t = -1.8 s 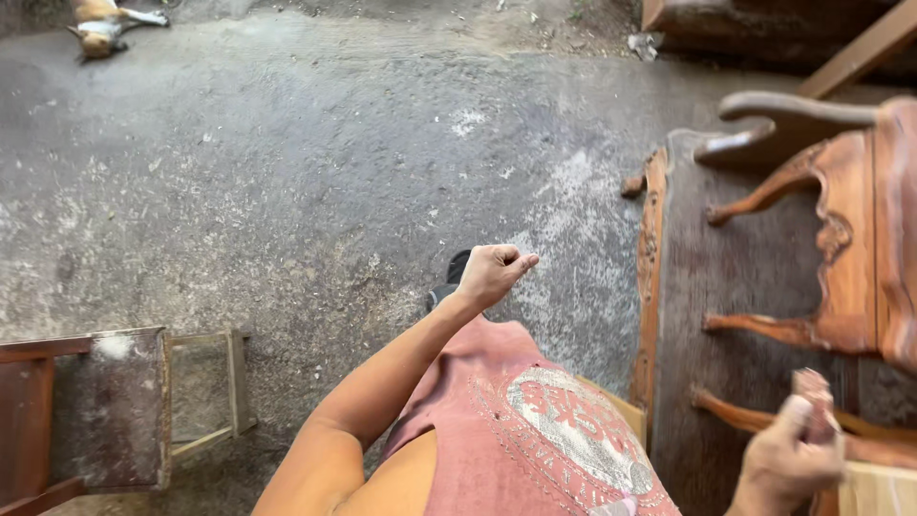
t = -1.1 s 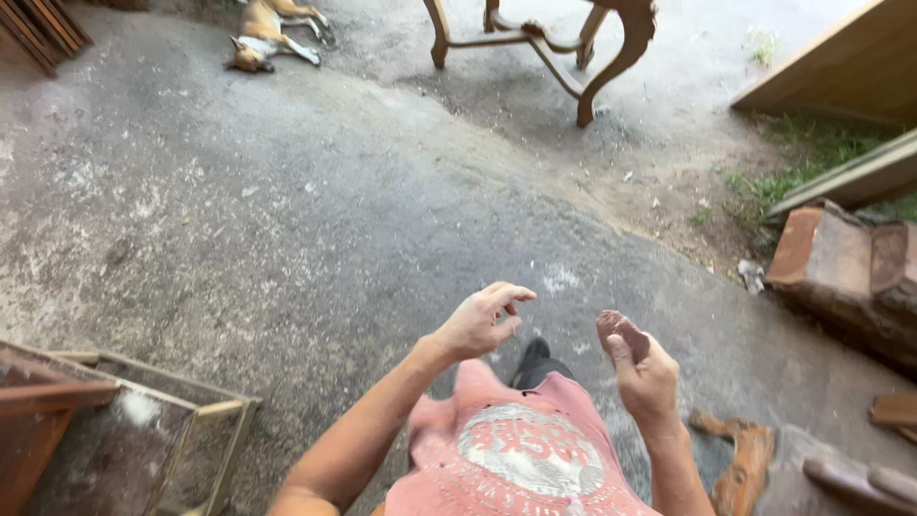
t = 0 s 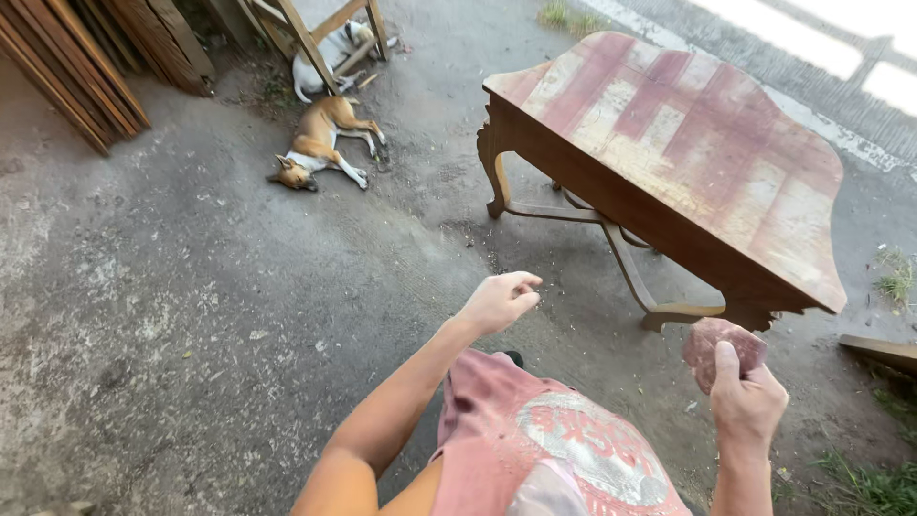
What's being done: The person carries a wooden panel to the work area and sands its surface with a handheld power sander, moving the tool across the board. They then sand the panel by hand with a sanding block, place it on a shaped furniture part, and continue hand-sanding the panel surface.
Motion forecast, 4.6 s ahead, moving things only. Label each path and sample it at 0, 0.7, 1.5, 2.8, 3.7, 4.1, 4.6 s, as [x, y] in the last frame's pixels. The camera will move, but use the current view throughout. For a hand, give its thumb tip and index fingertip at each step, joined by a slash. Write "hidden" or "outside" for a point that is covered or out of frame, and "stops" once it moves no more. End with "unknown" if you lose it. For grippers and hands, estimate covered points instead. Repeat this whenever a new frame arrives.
wooden console table with curved striped top: [673, 165] [673, 165] [615, 232] outside outside outside outside
reddish sandpaper block: [721, 353] [866, 184] [845, 258] outside outside outside outside
left hand: [533, 295]/[536, 279] [589, 116]/[587, 105] [605, 61]/[575, 79] [814, 406]/[801, 387] outside outside outside
right hand: [719, 345]/[715, 336] [840, 185]/[835, 199] [820, 232]/[817, 268] outside outside outside outside

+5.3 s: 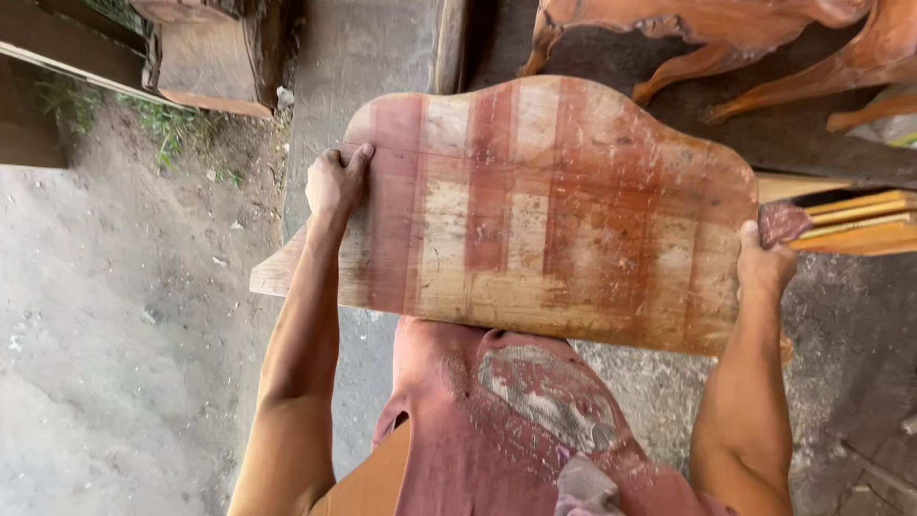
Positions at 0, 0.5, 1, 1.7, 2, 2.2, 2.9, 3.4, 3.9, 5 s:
wooden console table with curved striped top: [537, 215] [554, 200] [556, 198] [559, 236] stops
reddish sandpaper block: [782, 224] [792, 193] [627, 258] [728, 469] [740, 504] [749, 463] outside [868, 472] [808, 446] [695, 353]
rectangular light wooden panel: hidden hidden hidden hidden hidden hidden outside outside [714, 315] [681, 283]
left hand: [372, 142]/[347, 167] [373, 144]/[346, 163] [492, 219]/[471, 174] [580, 328]/[587, 286] [673, 447]/[677, 407] [707, 437]/[702, 415] outside/[902, 67] [855, 242]/[869, 240] [616, 416]/[604, 375] [610, 251]/[618, 213]
right hand: [756, 204]/[767, 211] [756, 189]/[761, 210] [611, 259]/[639, 236] [745, 473]/[738, 467] [735, 494]/[733, 474] [741, 472]/[732, 458] [896, 430]/[909, 408] [859, 471]/[870, 457] [801, 449]/[804, 431] [664, 346]/[679, 327]

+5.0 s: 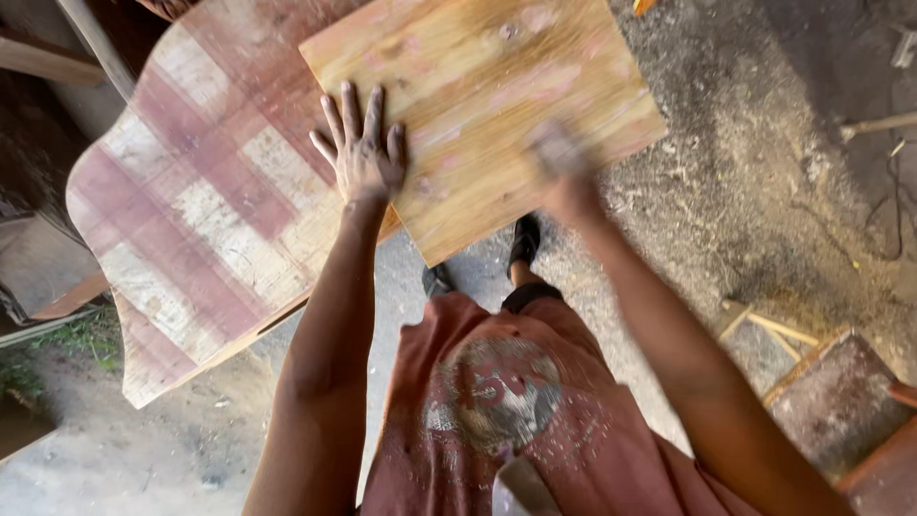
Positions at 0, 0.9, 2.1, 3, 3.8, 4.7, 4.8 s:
reddish sandpaper block: [555, 149] [614, 103] [496, 154] [569, 78] [614, 43] [542, 102] [623, 45]
right hand: [526, 167]/[523, 140] [574, 116]/[585, 90] [537, 109]/[537, 89] [523, 107]/[513, 82] [559, 63]/[567, 61] [547, 89]/[542, 74] [577, 75]/[574, 48]

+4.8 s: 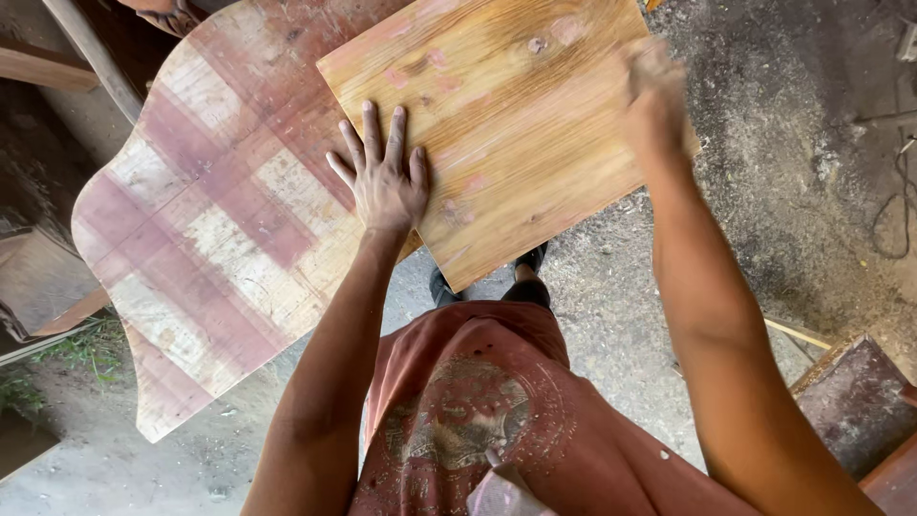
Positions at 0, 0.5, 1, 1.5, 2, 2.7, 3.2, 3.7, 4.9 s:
reddish sandpaper block: [648, 69] [551, 131] [584, 132] [626, 102] [613, 123] [583, 157] [630, 114] [578, 164] [692, 216]
rectangular light wooden panel: [507, 115] [507, 118] [508, 117] [508, 119] [507, 123] [503, 124] [460, 124] [420, 157] [429, 121]
left hand: [420, 151]/[399, 110] [420, 150]/[399, 109] [419, 150]/[398, 108] [417, 152]/[397, 110] [416, 151]/[395, 110] [417, 152]/[394, 108] [375, 152]/[346, 113] [405, 170]/[358, 127] [430, 278]/[416, 228]
right hand: [599, 99]/[595, 70] [540, 134]/[541, 113] [569, 125]/[564, 112] [586, 111]/[601, 84] [590, 120]/[599, 95] [593, 143]/[611, 122] [612, 117]/[625, 88] [555, 176]/[549, 157] [690, 208]/[709, 184]

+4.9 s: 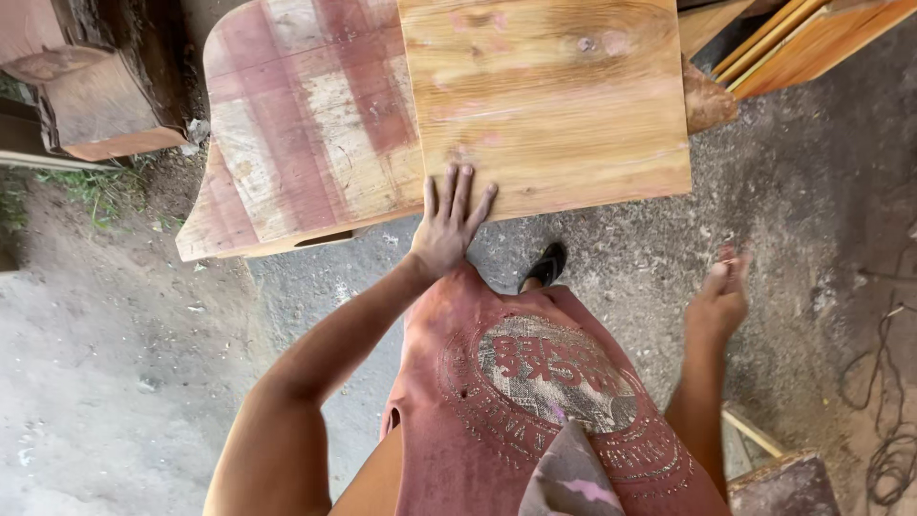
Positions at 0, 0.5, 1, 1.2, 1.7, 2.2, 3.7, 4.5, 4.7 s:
reddish sandpaper block: [729, 264] [763, 220] [701, 228] [680, 219] [651, 228] [721, 205] [623, 226] [611, 235] [608, 236]
rectangular light wooden panel: [545, 89] [491, 96] [416, 105] [411, 113] [406, 149] [472, 133] [497, 131] stops
right hand: [732, 255]/[753, 242] [744, 239]/[741, 227] [696, 235]/[690, 225] [677, 232]/[671, 226] [651, 230]/[646, 225] [728, 218]/[715, 208] [620, 233]/[615, 209] [603, 240]/[603, 218] [601, 243]/[598, 219]

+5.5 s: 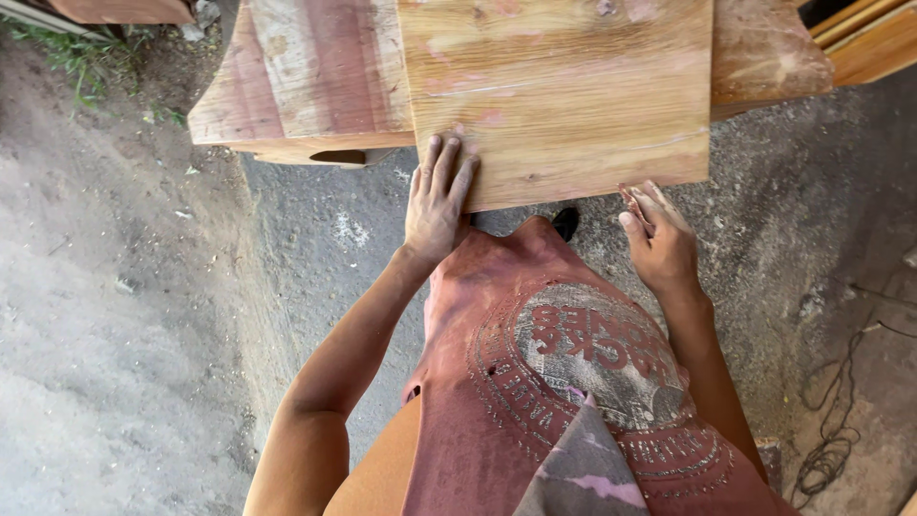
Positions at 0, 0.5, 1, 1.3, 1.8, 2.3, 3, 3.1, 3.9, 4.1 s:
reddish sandpaper block: [639, 208] [642, 213] [679, 196] [712, 204] [770, 186] outside [725, 174] [724, 172] [749, 171] [781, 186]
rectangular light wooden panel: [559, 72] [561, 77] [577, 25] outside outside outside [593, 44] [596, 34] [621, 31] [637, 26]
left hand: [461, 207]/[474, 155] [466, 215]/[482, 160] [521, 186]/[511, 176] [686, 197]/[620, 158] [732, 236]/[744, 143] outside [477, 13]/[475, 10] [479, 8]/[467, 2] [590, 108]/[576, 59] [647, 155]/[647, 85]
right hand: [625, 215]/[637, 192] [625, 220]/[638, 198] [664, 206]/[679, 180] [667, 205]/[707, 172] [774, 161]/[804, 137] outside [709, 181]/[722, 155] [712, 180]/[726, 156] [739, 182]/[754, 158] [775, 200]/[786, 172]

